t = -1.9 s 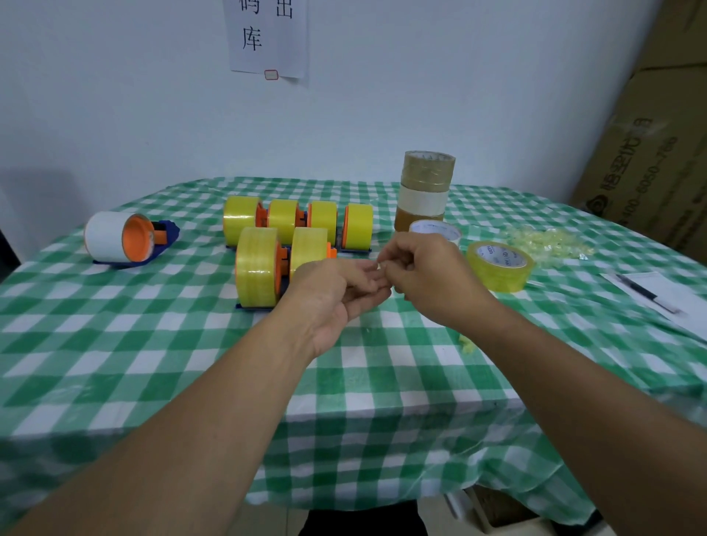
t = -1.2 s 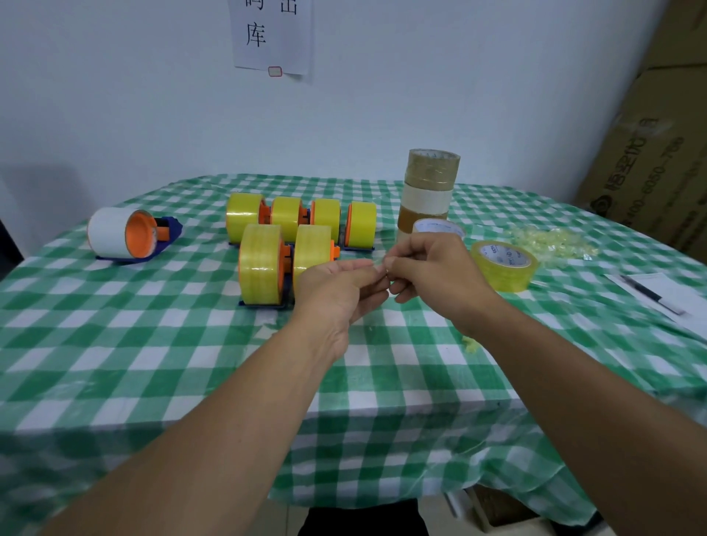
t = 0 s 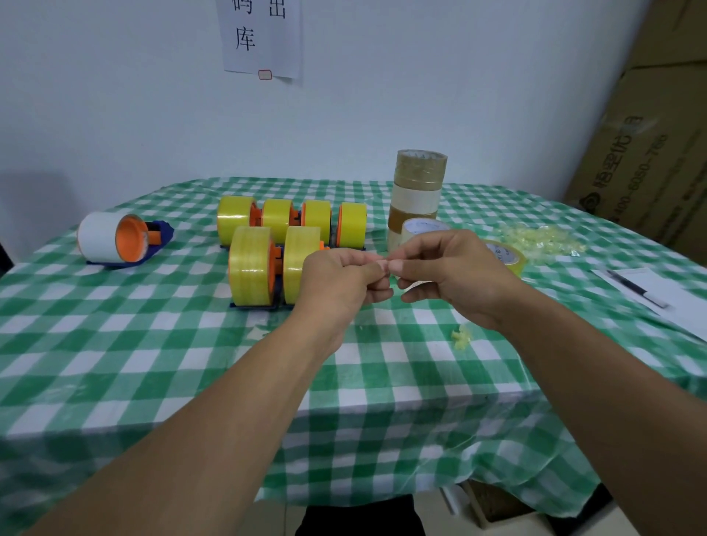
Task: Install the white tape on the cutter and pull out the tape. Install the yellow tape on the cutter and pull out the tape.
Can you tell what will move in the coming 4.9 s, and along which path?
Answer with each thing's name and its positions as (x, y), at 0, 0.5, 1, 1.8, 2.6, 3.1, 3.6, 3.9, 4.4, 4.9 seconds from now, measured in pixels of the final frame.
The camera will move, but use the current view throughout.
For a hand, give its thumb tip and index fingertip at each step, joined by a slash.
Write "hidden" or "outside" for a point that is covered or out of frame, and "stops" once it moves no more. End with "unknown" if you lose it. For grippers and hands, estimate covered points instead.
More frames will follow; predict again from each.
white tape roll: (106, 238) (106, 238) (106, 238) (106, 238) (106, 238) (106, 238) (106, 238) (106, 238) (106, 238) (108, 221)
small scrap of clear tape: (387, 265) (387, 266) (389, 289) (468, 321) (465, 329) (480, 349) stops
left hand: (382, 269)/(384, 270) (384, 261)/(378, 255) (387, 288)/(387, 272) (424, 311)/(423, 308) (445, 326)/(454, 319) (434, 307)/(435, 312) (420, 279)/(415, 293) (383, 275)/(376, 266) (173, 209)/(168, 215) (129, 219)/(60, 213)
right hand: (393, 271)/(392, 269) (390, 269)/(397, 260) (396, 287)/(402, 294) (469, 313)/(475, 317) (480, 329)/(471, 327) (472, 316)/(469, 314) (439, 312)/(442, 304) (393, 267)/(411, 281) (223, 196)/(245, 207) (162, 209)/(174, 212)

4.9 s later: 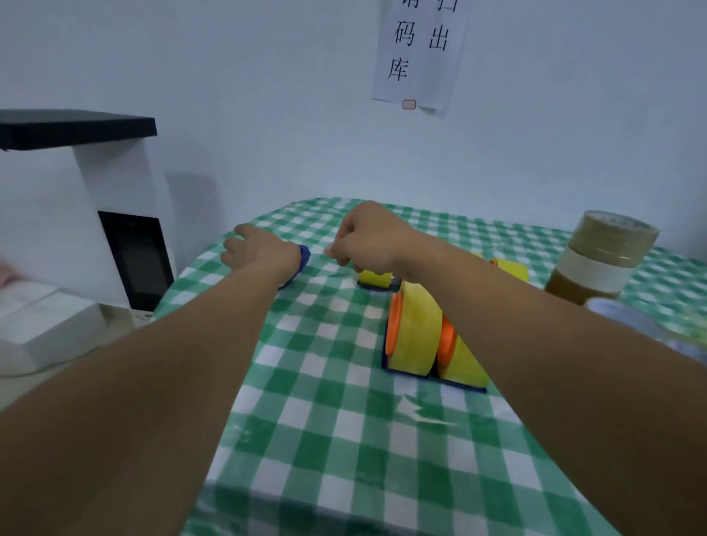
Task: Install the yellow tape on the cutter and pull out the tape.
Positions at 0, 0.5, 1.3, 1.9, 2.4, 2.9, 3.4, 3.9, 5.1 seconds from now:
orange and blue tape cutter: (298, 261) (297, 238) (572, 146) (582, 240) (613, 230) (585, 210) (620, 212) (611, 211) (580, 227)
white tape roll: (270, 247) (278, 231) (528, 160) (579, 311) (618, 291) (596, 262) (628, 276) stops
left hand: (287, 248)/(233, 233) (294, 232)/(249, 229) (579, 189)/(551, 183) (585, 283)/(601, 285) (621, 269)/(629, 277) (585, 245)/(594, 236) (613, 261)/(628, 248) (607, 239)/(622, 244) (554, 219)/(577, 271)
right hand: (333, 252)/(344, 257) (339, 249)/(355, 252) (558, 197)/(538, 202) (600, 300)/(569, 293) (652, 240)/(597, 254) (628, 225)/(588, 220) (652, 246)/(620, 235) (611, 263)/(580, 237) (625, 266)/(593, 238)

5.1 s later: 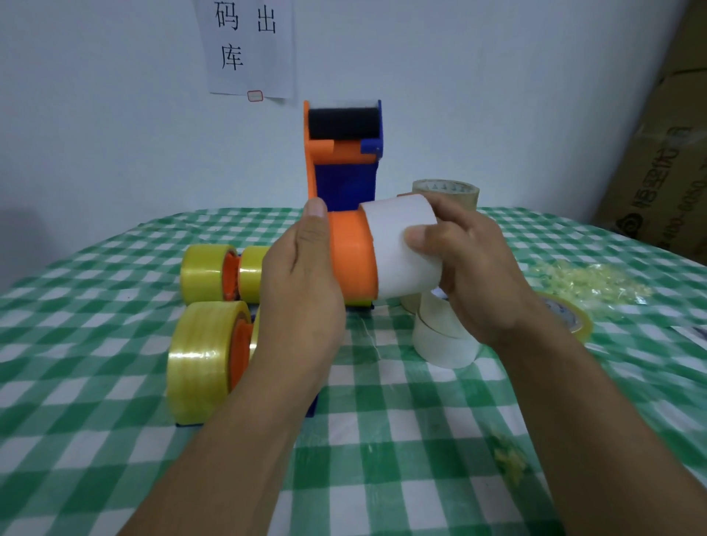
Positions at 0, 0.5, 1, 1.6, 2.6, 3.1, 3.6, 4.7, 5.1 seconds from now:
orange and blue tape cutter: (344, 197) (357, 188) (388, 216) (385, 231) (386, 240) (386, 246) (399, 264) (363, 297) (395, 290)
white tape roll: (400, 245) (449, 226) (473, 259) (491, 280) (485, 279) (505, 305) stops
yellow tape roll: (561, 320) (561, 320) (561, 320) (561, 320) (561, 320) (528, 329) (550, 310) (443, 432) (430, 464)
left hand: (309, 192)/(350, 253) (344, 192)/(376, 214) (387, 245)/(405, 240) (385, 251)/(405, 251) (391, 259)/(409, 260) (396, 266)/(405, 267) (407, 280)/(422, 281) (376, 292)/(428, 318) (380, 277)/(466, 317)
right hand: (413, 235)/(395, 208) (434, 204)/(440, 183) (435, 247)/(478, 202) (438, 265)/(471, 223) (453, 269)/(499, 227) (515, 328)/(520, 322) (544, 316)/(553, 308) (403, 370)/(415, 299) (431, 366)/(391, 330)

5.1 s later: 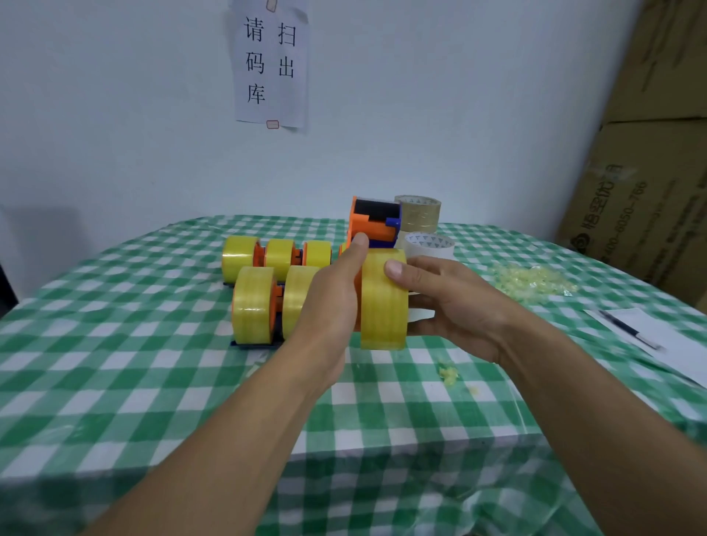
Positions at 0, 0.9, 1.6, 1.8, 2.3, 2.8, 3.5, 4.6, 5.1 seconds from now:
orange and blue tape cutter: (373, 239) (356, 230) (364, 237) (379, 242) (381, 248) (376, 248) (371, 247) (370, 257) (387, 260)
yellow tape roll: (383, 300) (373, 289) (365, 295) (376, 306) (378, 310) (371, 311) (371, 311) (378, 320) (380, 317)
left hand: (366, 232)/(407, 254) (399, 278)/(396, 269) (397, 268)/(404, 277) (375, 240)/(415, 281) (355, 240)/(416, 286) (348, 242)/(412, 282) (346, 239)/(407, 284) (381, 270)/(402, 296) (387, 293)/(402, 300)
right hand: (388, 271)/(373, 272) (391, 273)/(359, 281) (396, 246)/(367, 306) (383, 258)/(374, 322) (384, 261)/(377, 300) (378, 265)/(379, 299) (379, 270)/(377, 271) (384, 245)/(384, 260) (398, 203)/(397, 218)

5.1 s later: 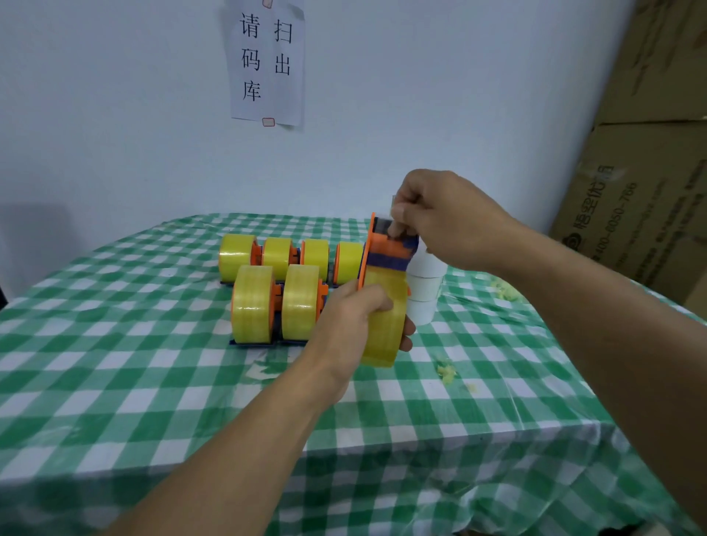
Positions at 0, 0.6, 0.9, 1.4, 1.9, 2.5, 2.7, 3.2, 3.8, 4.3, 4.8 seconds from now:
left hand: (388, 292)/(403, 299) (384, 270)/(394, 289) (383, 274)/(400, 289) (382, 278)/(397, 294) (382, 296)/(397, 294) (372, 266)/(397, 291) (371, 259)/(399, 290) (380, 256)/(402, 283) (373, 258)/(401, 284) (382, 261)/(406, 287) (381, 263)/(410, 289)
right hand: (399, 202)/(398, 217) (382, 209)/(388, 226) (376, 218)/(382, 233) (374, 207)/(384, 228) (387, 183)/(399, 207) (386, 182)/(388, 200) (384, 186)/(389, 204) (398, 192)/(401, 204) (404, 192)/(409, 204) (400, 193)/(400, 193) (401, 188)/(412, 208)

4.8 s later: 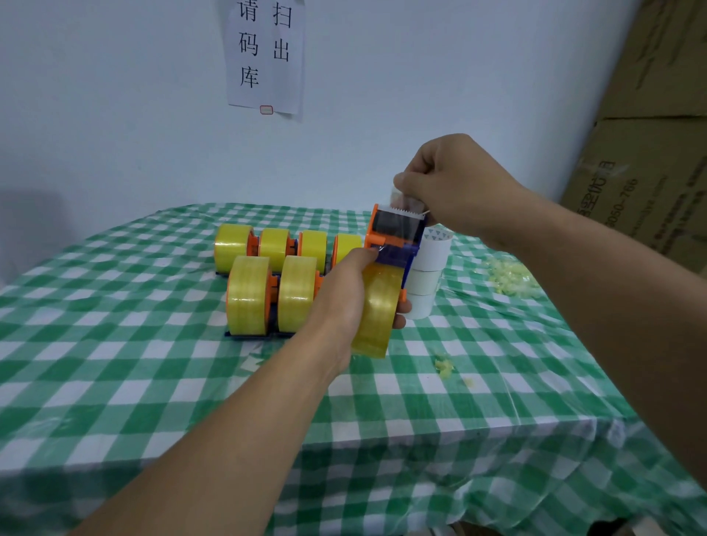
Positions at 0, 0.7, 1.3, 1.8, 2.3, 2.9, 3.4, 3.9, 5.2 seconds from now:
orange and blue tape cutter: (392, 253) (394, 249) (394, 250) (399, 252) (397, 252) (410, 240) (406, 240) (402, 247) (397, 269)
yellow tape roll: (377, 311) (382, 313) (384, 314) (387, 314) (389, 307) (417, 296) (406, 299) (398, 306) (392, 332)
left hand: (380, 256)/(409, 283) (407, 253)/(410, 287) (411, 264)/(415, 287) (415, 280)/(416, 289) (359, 284)/(388, 296) (398, 300)/(408, 280) (395, 289)/(407, 275) (389, 283)/(396, 262) (382, 310)/(399, 287)
right hand: (402, 179)/(413, 200) (396, 171)/(413, 190) (400, 168)/(411, 191) (407, 163)/(418, 187) (404, 151)/(413, 178) (394, 137)/(404, 161) (395, 139)/(402, 159) (401, 143)/(406, 163) (399, 184)/(407, 198)

